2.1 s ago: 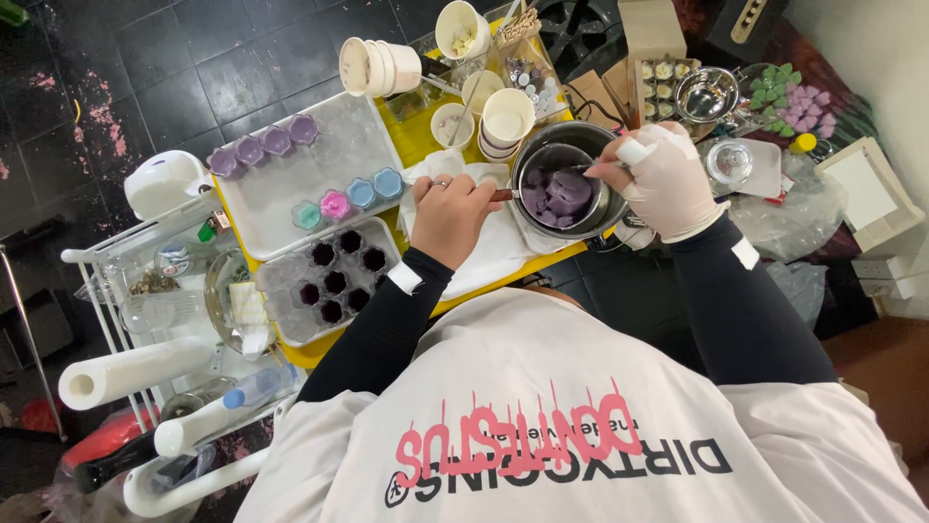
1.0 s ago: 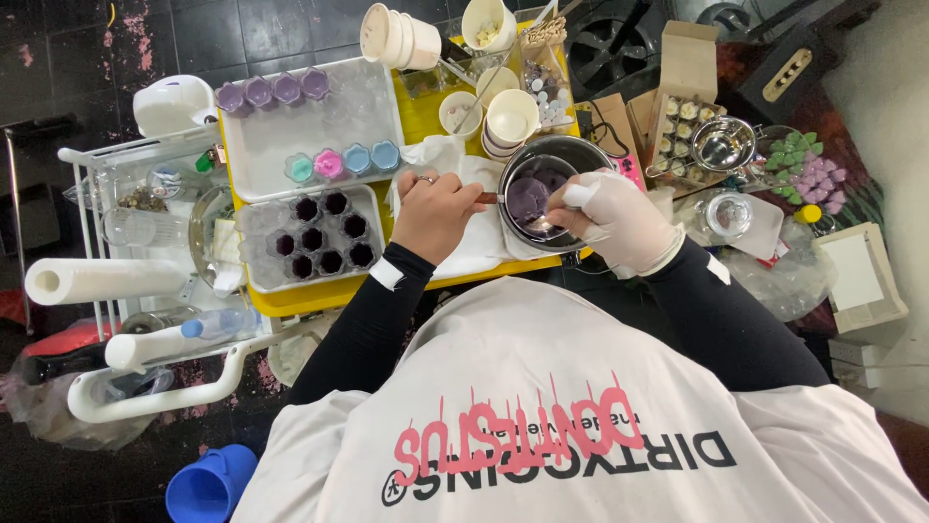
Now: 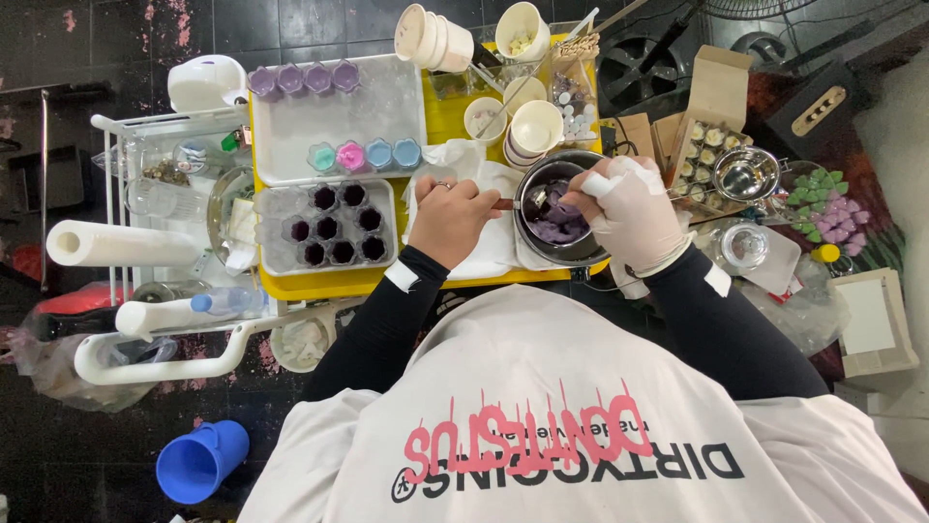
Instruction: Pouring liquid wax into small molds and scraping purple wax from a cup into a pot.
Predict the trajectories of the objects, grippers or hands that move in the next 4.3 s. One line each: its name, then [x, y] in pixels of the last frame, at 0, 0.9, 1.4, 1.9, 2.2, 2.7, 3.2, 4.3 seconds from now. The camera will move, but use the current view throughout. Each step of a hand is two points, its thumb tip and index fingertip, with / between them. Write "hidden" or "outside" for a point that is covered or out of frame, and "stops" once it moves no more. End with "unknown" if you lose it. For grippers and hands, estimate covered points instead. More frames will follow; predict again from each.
metal stirring spatula with white handle: [569, 195] [595, 194] [579, 187] [574, 214] [604, 188] [628, 211] [624, 181] [620, 193]
right hand: [565, 201]/[573, 199] [583, 191]/[598, 202] [574, 195]/[582, 191] [570, 216]/[575, 211] [610, 194]/[620, 191] [633, 203]/[646, 206] [628, 192]/[634, 188] [650, 189]/[649, 184]

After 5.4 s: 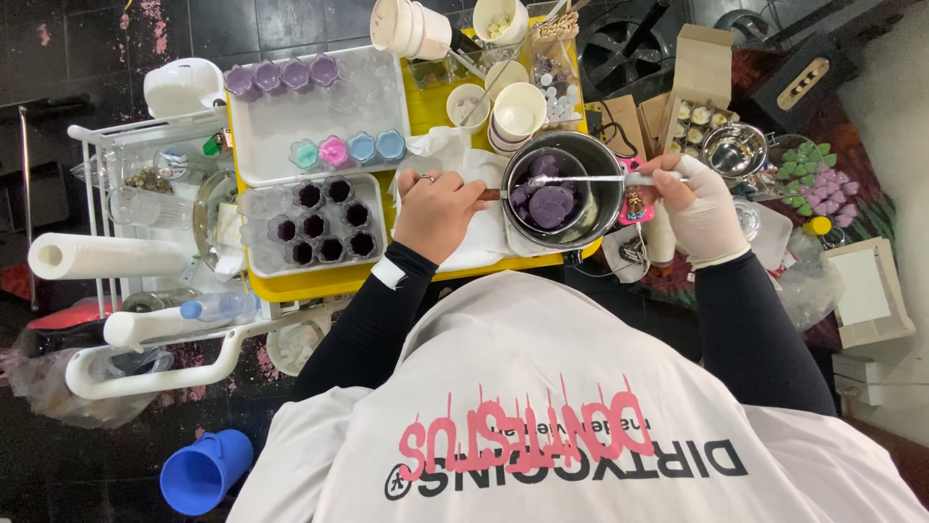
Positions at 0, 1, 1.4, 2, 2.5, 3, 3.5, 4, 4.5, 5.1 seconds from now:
metal stirring spatula with white handle: [613, 179] [612, 180] [613, 176] [612, 173] [615, 169] [616, 168] [595, 179] [566, 212] [568, 182] [568, 219]
right hand: [658, 173]/[644, 171] [657, 163]/[650, 158] [658, 159]/[651, 156] [654, 159]/[642, 155] [676, 146]/[656, 152] [676, 143]/[655, 152] [601, 178]/[614, 173] [565, 217]/[568, 206] [577, 195]/[580, 187] [566, 225]/[572, 218]

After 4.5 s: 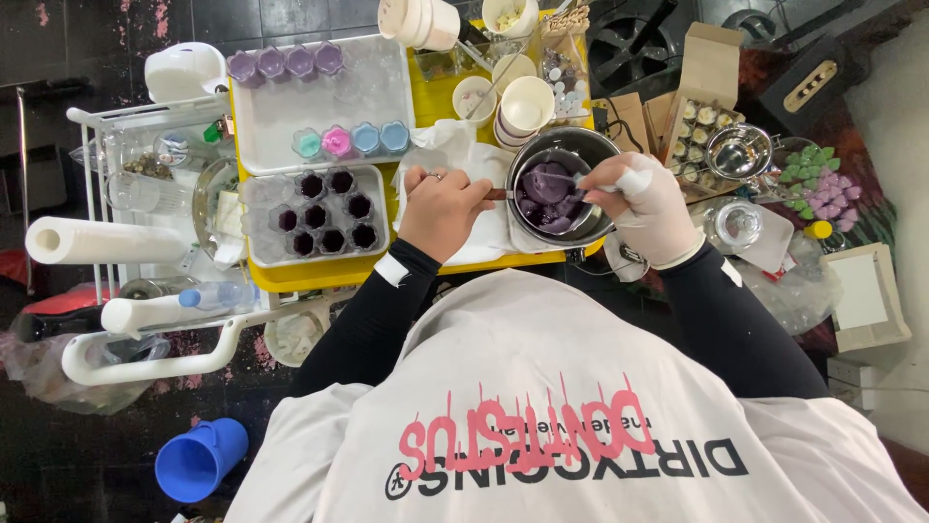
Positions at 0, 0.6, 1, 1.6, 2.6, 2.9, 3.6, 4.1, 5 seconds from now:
metal stirring spatula with white handle: [578, 180] [577, 218] [574, 180] [613, 182] [622, 168] [608, 179] [604, 193] stops
right hand: [587, 193]/[590, 185] [575, 223]/[582, 217] [568, 192]/[578, 188] [633, 176]/[630, 176] [666, 159]/[660, 159] [618, 185]/[623, 180] [609, 199]/[617, 197] [606, 207]/[618, 203] [601, 208]/[615, 202]

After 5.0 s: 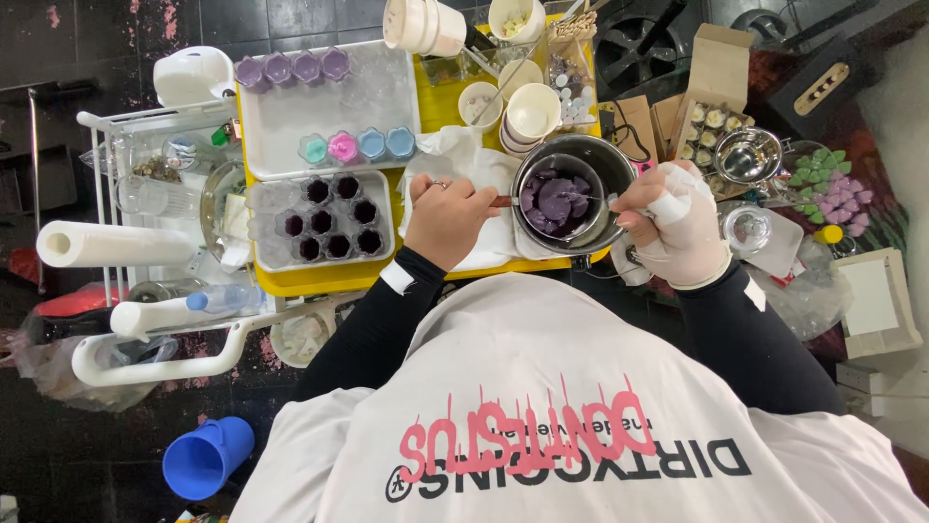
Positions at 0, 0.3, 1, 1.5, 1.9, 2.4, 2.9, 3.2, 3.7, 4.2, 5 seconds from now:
metal stirring spatula with white handle: [610, 202] [594, 216] [596, 204] [590, 211] [585, 195] [573, 205] [583, 206] [590, 212] [574, 231] [588, 219] [600, 203]
right hand: [607, 213]/[621, 208] [591, 217]/[605, 211] [594, 211]/[607, 205] [587, 215]/[601, 211] [580, 207]/[596, 203] [570, 206]/[582, 204] [581, 211]/[593, 207] [587, 218]/[600, 216] [569, 248]/[576, 244] [580, 235]/[591, 229] [603, 202]/[607, 206]

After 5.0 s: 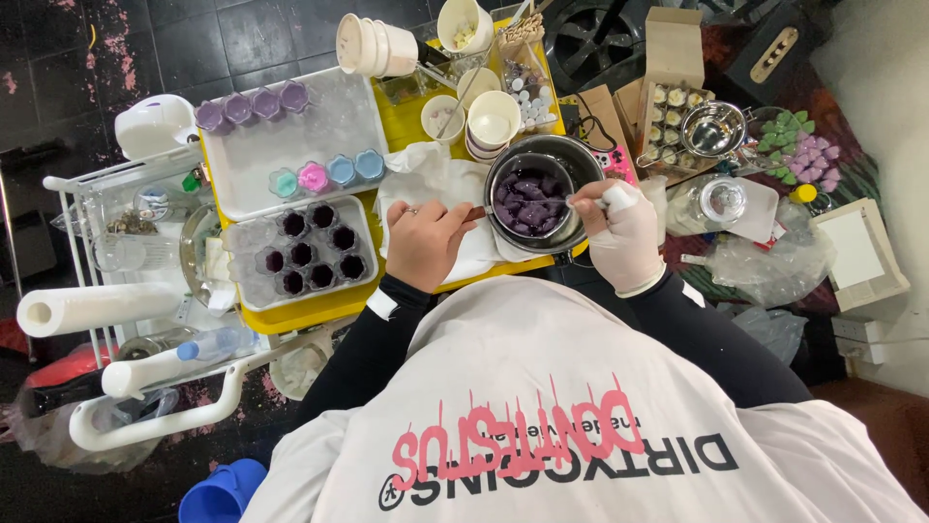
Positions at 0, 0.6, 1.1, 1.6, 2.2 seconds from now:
right hand: [573, 199]/[578, 203] [565, 226]/[578, 224] [563, 215]/[574, 216] [567, 213]/[580, 215] [570, 202]/[581, 207]

